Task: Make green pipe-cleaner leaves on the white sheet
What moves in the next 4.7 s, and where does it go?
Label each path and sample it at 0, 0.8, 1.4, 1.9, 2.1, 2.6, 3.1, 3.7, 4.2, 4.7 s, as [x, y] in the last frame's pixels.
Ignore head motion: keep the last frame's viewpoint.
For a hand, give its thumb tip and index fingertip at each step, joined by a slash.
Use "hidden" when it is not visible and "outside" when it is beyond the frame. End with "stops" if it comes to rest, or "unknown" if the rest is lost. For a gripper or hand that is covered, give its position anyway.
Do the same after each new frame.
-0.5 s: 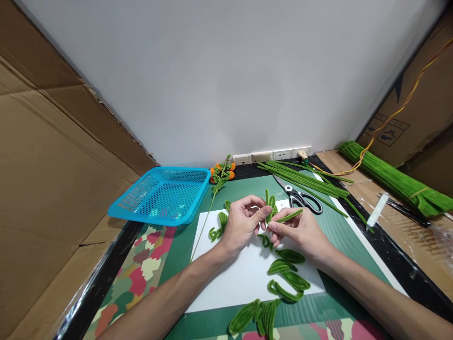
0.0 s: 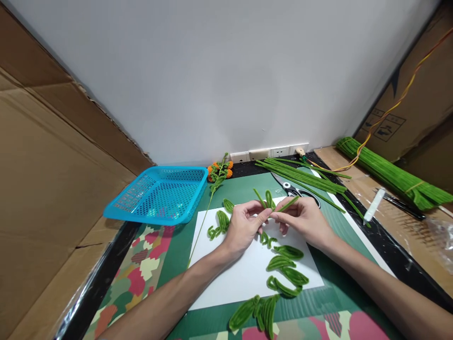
right hand: [271, 216]/[274, 217] [271, 215]/[272, 213] [272, 209]/[276, 222] [272, 208]/[275, 214] [270, 211]/[274, 216] [277, 209]/[280, 220] [275, 205]/[276, 215] [270, 211]/[274, 215] [277, 202]/[270, 202] [268, 210]/[268, 208]

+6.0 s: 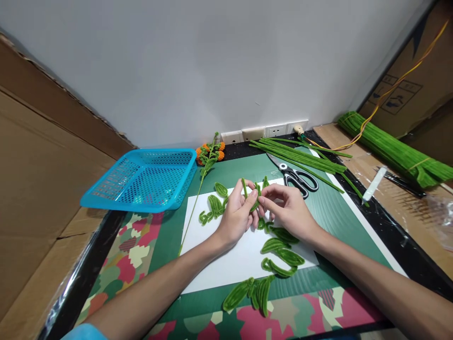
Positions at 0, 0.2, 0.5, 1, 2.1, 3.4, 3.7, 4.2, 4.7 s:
left hand: [261, 189]/[255, 192] [263, 192]/[257, 195] [263, 192]/[259, 194] [265, 194]/[261, 202] [267, 197]/[264, 205] [279, 209]/[274, 214] [273, 201]/[267, 205] stops
right hand: [257, 199]/[259, 202] [257, 199]/[260, 203] [261, 193]/[261, 199] [266, 196]/[262, 195] [268, 197]/[266, 199] [270, 195]/[262, 190] [272, 189]/[271, 188] [273, 190]/[265, 190] [277, 196]/[259, 194]

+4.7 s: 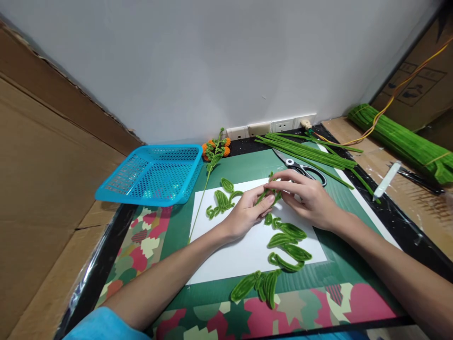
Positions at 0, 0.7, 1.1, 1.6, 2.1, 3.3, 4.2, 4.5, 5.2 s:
green pipe-cleaner leaf piece: [267, 195] [259, 193] [258, 193] [262, 194] [259, 192] [260, 196] [259, 200] [253, 200] [259, 201]
left hand: [278, 196]/[275, 200] [271, 189]/[267, 196] [273, 191]/[268, 195] [276, 194]/[270, 196] [270, 190]/[267, 193] [276, 194]/[271, 202] [274, 200]/[268, 209] [272, 200]/[264, 208] [270, 199]/[261, 206]
right hand: [283, 190]/[264, 188] [279, 192]/[276, 196] [278, 194]/[274, 196] [280, 195]/[275, 198] [279, 194]/[274, 192] [285, 191]/[274, 190] [280, 199]/[272, 201] [273, 199]/[268, 202] [272, 200]/[273, 211]

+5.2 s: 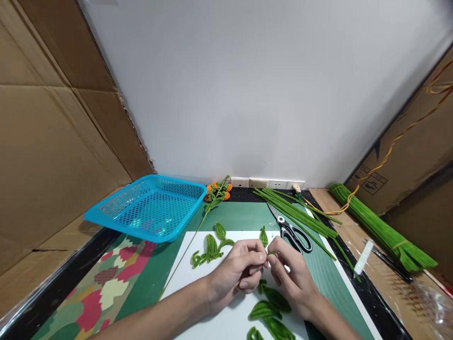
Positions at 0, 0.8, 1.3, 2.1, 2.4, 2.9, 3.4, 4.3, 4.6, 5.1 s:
left hand: [269, 255]/[259, 261] [265, 254]/[267, 264] [272, 259]/[266, 268] [266, 269]/[267, 270] [271, 247]/[269, 262] [268, 250]/[269, 260] [273, 249]/[269, 264] [265, 254]/[266, 257] [274, 250]/[271, 263] [275, 250]/[264, 269]
right hand: [269, 257]/[269, 270] [269, 248]/[271, 262] [279, 256]/[272, 264] [268, 247]/[275, 264] [272, 249]/[273, 261] [270, 247]/[273, 263] [273, 251]/[273, 263] [269, 246]/[274, 263] [273, 251]/[275, 264] [273, 254]/[275, 270]

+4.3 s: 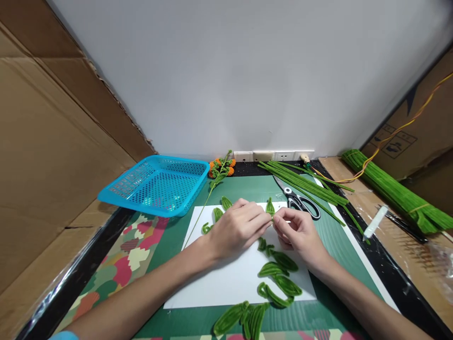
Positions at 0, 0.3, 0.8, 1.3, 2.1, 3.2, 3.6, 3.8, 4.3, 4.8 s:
left hand: [267, 223]/[269, 225] [277, 219]/[274, 231] [278, 219]/[267, 236] [280, 225]/[274, 231] [280, 224]/[273, 235] [272, 228]/[275, 228] [269, 219]/[273, 227] [267, 218]/[269, 228] [270, 217]/[269, 228] [268, 219]/[275, 237]
right hand: [271, 216]/[277, 230] [276, 220]/[277, 231] [275, 222]/[278, 236] [275, 221]/[280, 238] [277, 222]/[277, 235] [277, 222]/[281, 237] [277, 219]/[278, 228] [283, 215]/[284, 220] [277, 223]/[270, 217] [277, 213]/[274, 218]

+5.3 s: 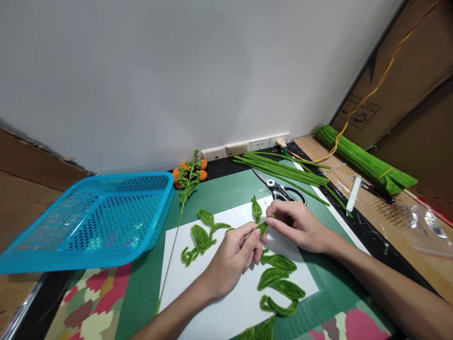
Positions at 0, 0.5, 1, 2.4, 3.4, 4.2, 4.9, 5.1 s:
left hand: [262, 229]/[263, 247] [268, 239]/[267, 257] [267, 233]/[267, 254] [266, 239]/[260, 242] [265, 240]/[262, 242] [266, 243]/[264, 246] [269, 245]/[266, 258] [270, 242]/[266, 257]
right hand: [268, 220]/[272, 225] [266, 216]/[279, 232] [270, 219]/[287, 234] [266, 209]/[268, 229] [274, 214]/[265, 213] [276, 215]/[266, 217] [271, 225]/[263, 230] [271, 221]/[261, 219]

